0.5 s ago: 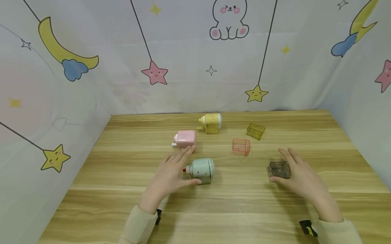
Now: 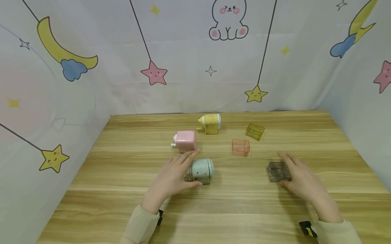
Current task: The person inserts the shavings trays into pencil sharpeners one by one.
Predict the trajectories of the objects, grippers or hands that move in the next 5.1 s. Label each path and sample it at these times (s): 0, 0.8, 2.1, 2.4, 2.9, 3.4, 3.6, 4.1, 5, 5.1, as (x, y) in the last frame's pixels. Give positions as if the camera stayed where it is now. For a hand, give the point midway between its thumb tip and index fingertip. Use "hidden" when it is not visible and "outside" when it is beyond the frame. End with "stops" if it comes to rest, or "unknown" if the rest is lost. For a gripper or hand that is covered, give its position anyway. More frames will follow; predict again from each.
mint green pencil sharpener: (201, 171) (201, 171) (202, 170) (204, 171) (206, 170) (207, 170) (207, 171) (209, 171) (214, 171) (214, 171)
gray transparent shavings tray: (279, 171) (279, 171) (279, 172) (277, 171) (274, 172) (272, 173) (272, 173) (269, 173) (265, 173) (263, 173)
left hand: (198, 166) (200, 168) (200, 169) (202, 169) (204, 169) (204, 169) (204, 169) (206, 169) (211, 170) (211, 170)
right hand: (273, 166) (273, 169) (274, 171) (273, 171) (269, 172) (268, 173) (267, 173) (265, 173) (260, 172) (259, 172)

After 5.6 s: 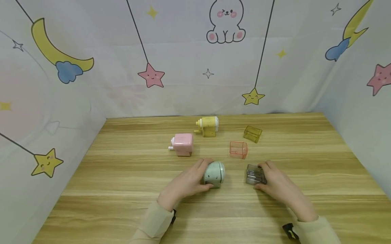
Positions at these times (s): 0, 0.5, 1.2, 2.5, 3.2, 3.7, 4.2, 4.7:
mint green pencil sharpener: (213, 174) (215, 173) (217, 174) (221, 174) (225, 174) stops
gray transparent shavings tray: (257, 175) (253, 175) (249, 176) (244, 176) stops
left hand: (210, 172) (212, 172) (214, 172) (218, 172) (221, 172) stops
right hand: (252, 174) (249, 174) (245, 175) (240, 176) (238, 176) stops

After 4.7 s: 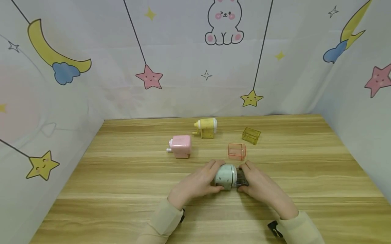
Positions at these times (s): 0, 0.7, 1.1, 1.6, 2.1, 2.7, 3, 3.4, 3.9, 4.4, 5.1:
right hand: (234, 178) (232, 179) (230, 180) (230, 182) (229, 178) (227, 179) (227, 179) (227, 177) stops

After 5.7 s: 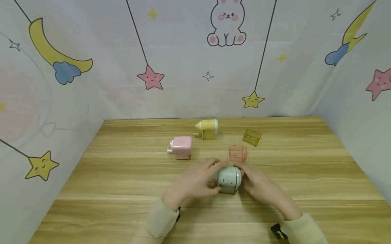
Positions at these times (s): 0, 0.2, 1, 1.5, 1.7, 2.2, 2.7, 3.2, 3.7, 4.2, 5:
pink pencil sharpener: (182, 147) (182, 147) (182, 147) (182, 147) (182, 147) (182, 147) (187, 142) (186, 144) (186, 144) (188, 144) (199, 144)
left hand: (221, 174) (215, 168) (198, 148) (193, 141) (191, 139) (191, 139) (191, 141) (186, 146) (186, 146) (189, 147) (197, 147)
right hand: (233, 171) (234, 168) (237, 156) (235, 153) unknown

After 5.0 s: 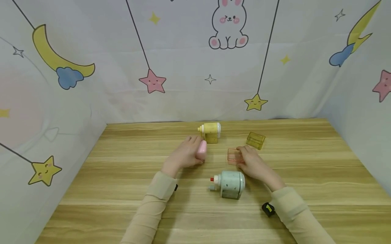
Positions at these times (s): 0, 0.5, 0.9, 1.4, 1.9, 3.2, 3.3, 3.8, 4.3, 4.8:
pink pencil sharpener: (201, 150) (208, 150) (212, 151) (217, 151) (220, 151) (222, 150) stops
left hand: (200, 150) (205, 150) (209, 150) (214, 151) (216, 151) (217, 151) stops
right hand: (233, 156) (231, 156) (229, 156) (229, 156) (227, 157) (226, 156) (225, 157) (223, 156) stops

